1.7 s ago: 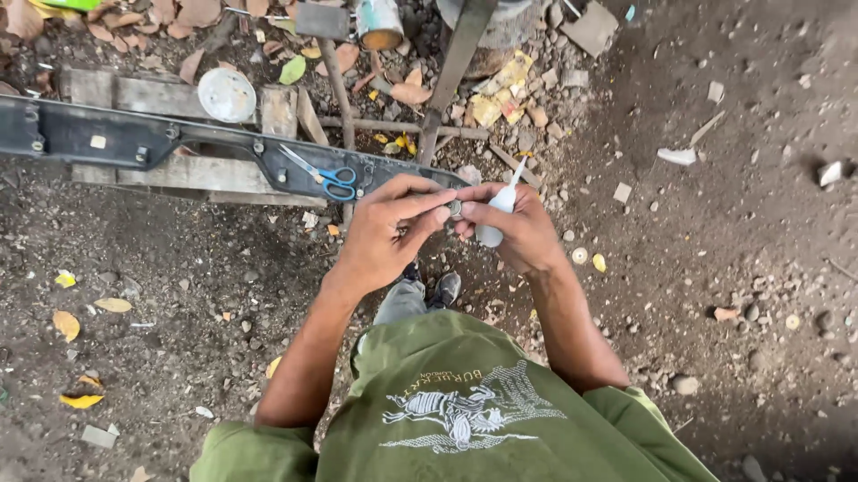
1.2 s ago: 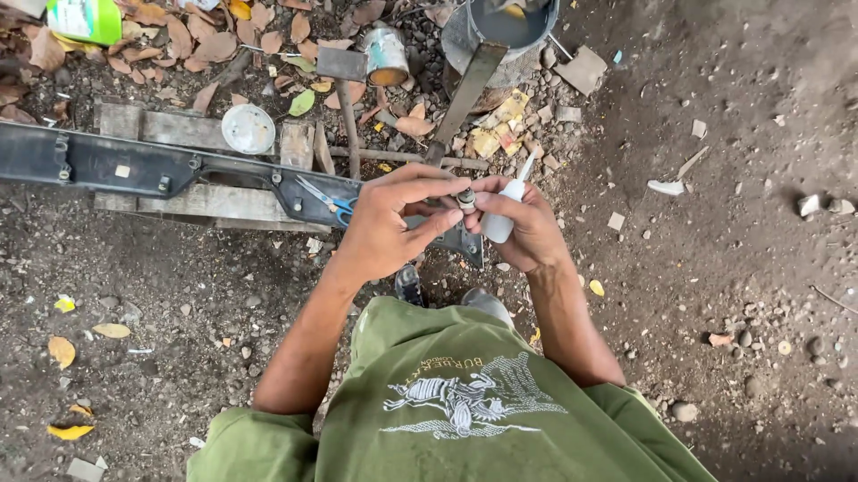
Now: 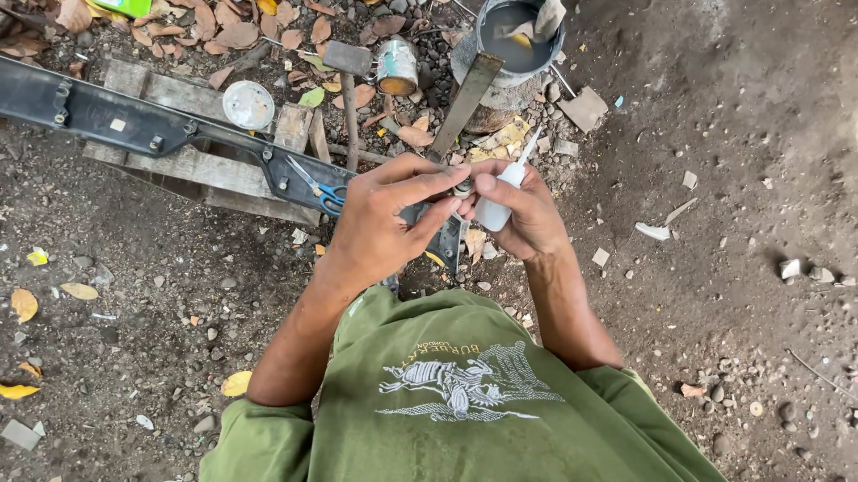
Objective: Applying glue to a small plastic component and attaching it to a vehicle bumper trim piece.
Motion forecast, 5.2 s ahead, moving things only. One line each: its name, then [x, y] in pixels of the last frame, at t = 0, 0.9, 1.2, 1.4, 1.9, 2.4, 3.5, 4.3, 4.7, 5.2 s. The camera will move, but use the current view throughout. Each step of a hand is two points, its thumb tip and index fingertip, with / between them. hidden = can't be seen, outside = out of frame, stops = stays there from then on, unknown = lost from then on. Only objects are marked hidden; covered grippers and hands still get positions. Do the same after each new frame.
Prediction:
white plastic glue bottle: [501, 193] [508, 227] [509, 231] [520, 223] [497, 214] [560, 242] [553, 225] [551, 228] [556, 233] [557, 238]
small round plastic clip: [463, 186] [452, 226] [452, 236] [448, 234] [448, 238] [459, 256] [463, 256] [467, 264] [465, 267] [458, 271]
left hand: [453, 204]/[467, 168] [445, 251]/[445, 200] [455, 252]/[448, 191] [448, 253]/[443, 189] [437, 251]/[440, 182] [461, 277]/[436, 173] [466, 274]/[426, 172] [470, 284]/[437, 180] [467, 289]/[441, 187] [460, 293]/[432, 191]
right hand: [484, 181]/[468, 171] [463, 238]/[467, 212] [466, 251]/[467, 219] [491, 227]/[481, 209] [495, 224]/[487, 193] [568, 261]/[573, 216] [555, 238]/[571, 193] [556, 237]/[567, 187] [560, 243]/[574, 194] [559, 248]/[573, 204]

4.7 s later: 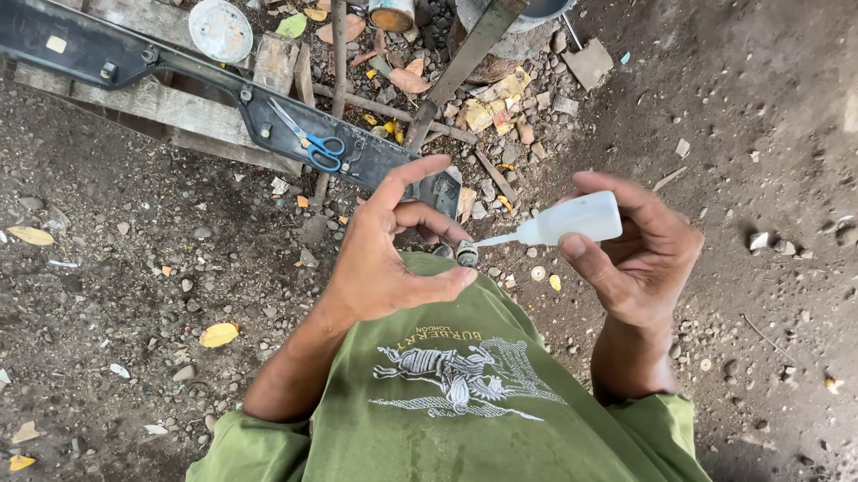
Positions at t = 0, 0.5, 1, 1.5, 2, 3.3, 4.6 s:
white plastic glue bottle: [570, 221] [571, 227] [571, 233] [605, 217] [527, 239] [461, 235] [429, 200]
small round plastic clip: [466, 253] [458, 256] [462, 259] [460, 257] [449, 252] [421, 233] [382, 217]
left hand: [467, 277]/[444, 160] [459, 280]/[433, 164] [460, 282]/[439, 165] [460, 281]/[432, 165] [454, 276]/[407, 172] [424, 253]/[364, 178] [390, 233]/[325, 192]
right hand: [573, 232]/[594, 179] [572, 239]/[592, 190] [571, 245]/[593, 191] [614, 231]/[624, 180] [503, 268]/[519, 233] [439, 239]/[444, 223] [400, 222]/[405, 207]

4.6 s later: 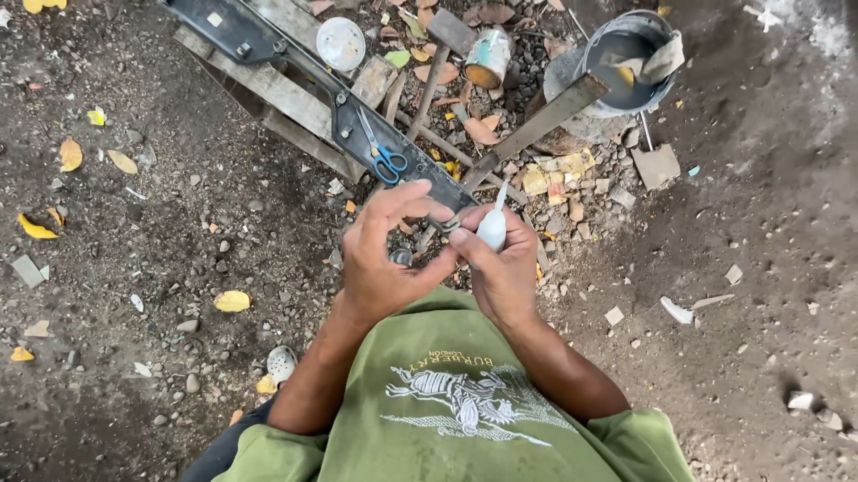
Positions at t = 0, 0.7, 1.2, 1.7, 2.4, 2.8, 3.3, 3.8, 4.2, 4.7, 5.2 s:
white plastic glue bottle: [492, 228] [516, 221] [499, 244] [500, 242] [496, 230] [522, 238] [537, 240] [539, 232] [494, 254] [454, 229] [500, 208]
small round plastic clip: [450, 226] [407, 261] [409, 273] [413, 269] [409, 289] [448, 297] [465, 297] [461, 292] [455, 287] [410, 255] [449, 234]
left hand: [455, 242]/[424, 185] [406, 284]/[375, 204] [406, 295]/[378, 208] [413, 293]/[383, 202] [418, 306]/[365, 238] [459, 314]/[397, 257] [475, 313]/[412, 253] [473, 309]/[416, 256] [463, 305]/[409, 252] [414, 281]/[361, 220] [453, 249]/[411, 204]
right hand: [459, 237]/[469, 226] [520, 236]/[526, 199] [493, 256]/[501, 223] [495, 250]/[504, 219] [503, 237]/[493, 211] [523, 244]/[520, 220] [539, 246]/[533, 217] [548, 239]/[542, 213] [480, 271]/[480, 262] [430, 257]/[442, 245] [473, 238]/[486, 223]

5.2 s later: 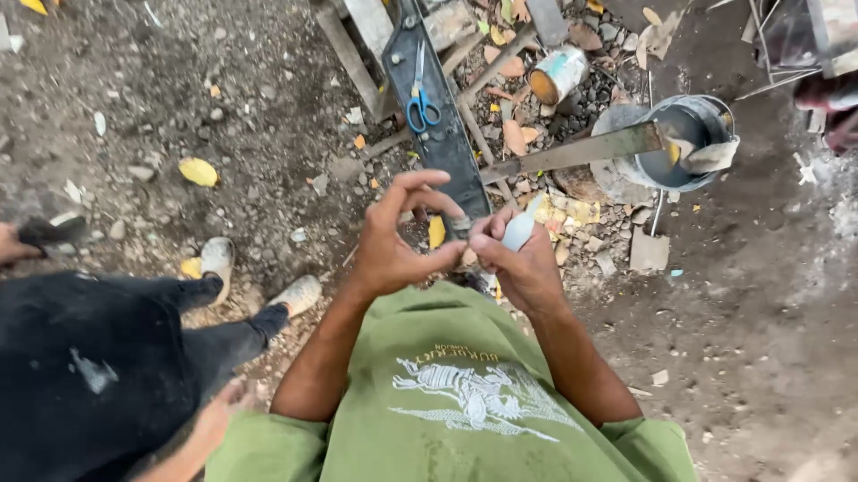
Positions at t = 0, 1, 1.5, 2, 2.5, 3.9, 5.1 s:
white plastic glue bottle: [519, 229] [626, 259] [622, 268] [620, 270] [625, 262] [565, 275] [566, 274]
small round plastic clip: [460, 228] [517, 271] [523, 278] [521, 278] [512, 271] [521, 288] [516, 279]
left hand: [458, 245]/[444, 180] [515, 298]/[487, 215] [523, 304]/[496, 217] [520, 302]/[492, 220] [515, 295]/[489, 215] [526, 305]/[490, 241] [524, 293]/[492, 242]
right hand: [478, 243]/[497, 235] [632, 268]/[635, 240] [624, 272]/[631, 242] [617, 273]/[623, 245] [627, 267]/[634, 238] [542, 285]/[546, 268] [540, 282]/[548, 268]

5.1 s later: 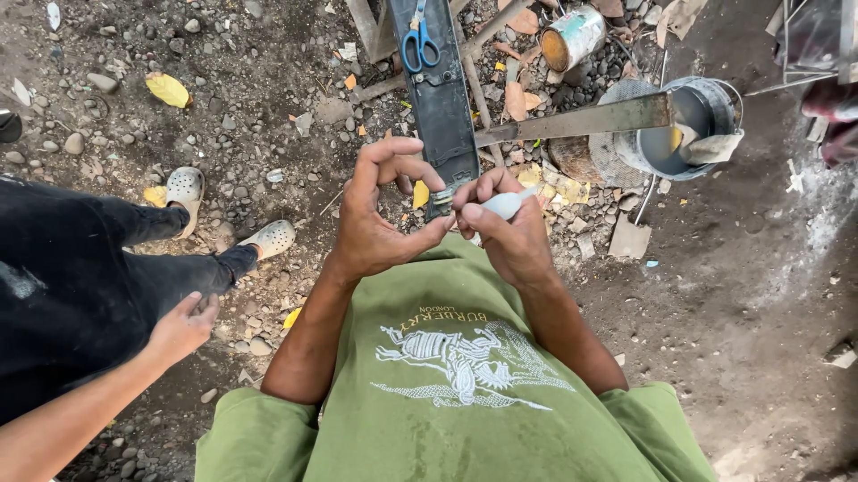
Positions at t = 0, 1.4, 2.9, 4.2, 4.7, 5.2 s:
white plastic glue bottle: [503, 206] [572, 201] [569, 197] [503, 112] hidden hidden
small round plastic clip: [444, 201] [444, 217] [470, 229] [375, 174] [336, 146] [351, 146]
left hand: [449, 217]/[414, 145] [447, 235]/[409, 145] [469, 245]/[438, 155] [385, 184]/[334, 139] [345, 162]/[301, 115] [359, 152]/[320, 114]
right hand: [471, 210]/[485, 198] [570, 218]/[585, 179] [567, 203]/[585, 168] [497, 118]/[508, 110] unknown

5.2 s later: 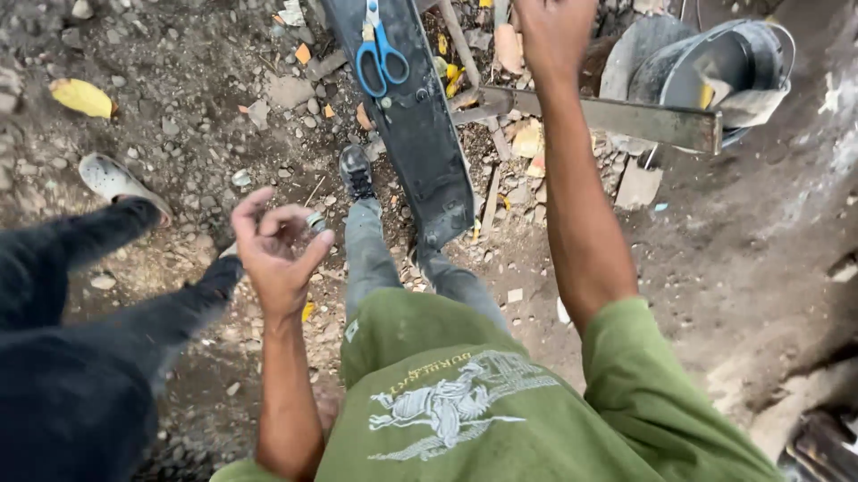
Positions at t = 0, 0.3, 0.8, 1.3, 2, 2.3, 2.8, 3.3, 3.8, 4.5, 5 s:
small round plastic clip: [318, 224] [385, 224] [449, 251] [457, 229] [452, 195] [451, 194] [456, 166] [465, 144] stops
left hand: [329, 231]/[269, 189] [394, 239]/[338, 198] [459, 262]/[421, 238] [440, 265]/[391, 229] [416, 200]/[421, 189] [442, 198]/[453, 188] [454, 170]/[463, 157] [458, 143]/[465, 134] [457, 146]/[465, 140] stops
right hand: outside [470, 196]/[470, 185] [457, 261]/[459, 245] [477, 236]/[468, 225] [456, 212]/[461, 204] [439, 210]/[450, 207] [442, 187]/[450, 177] [443, 187]/[450, 179] [434, 183]/[441, 176] [430, 185]/[436, 179] [429, 187]/[434, 180]

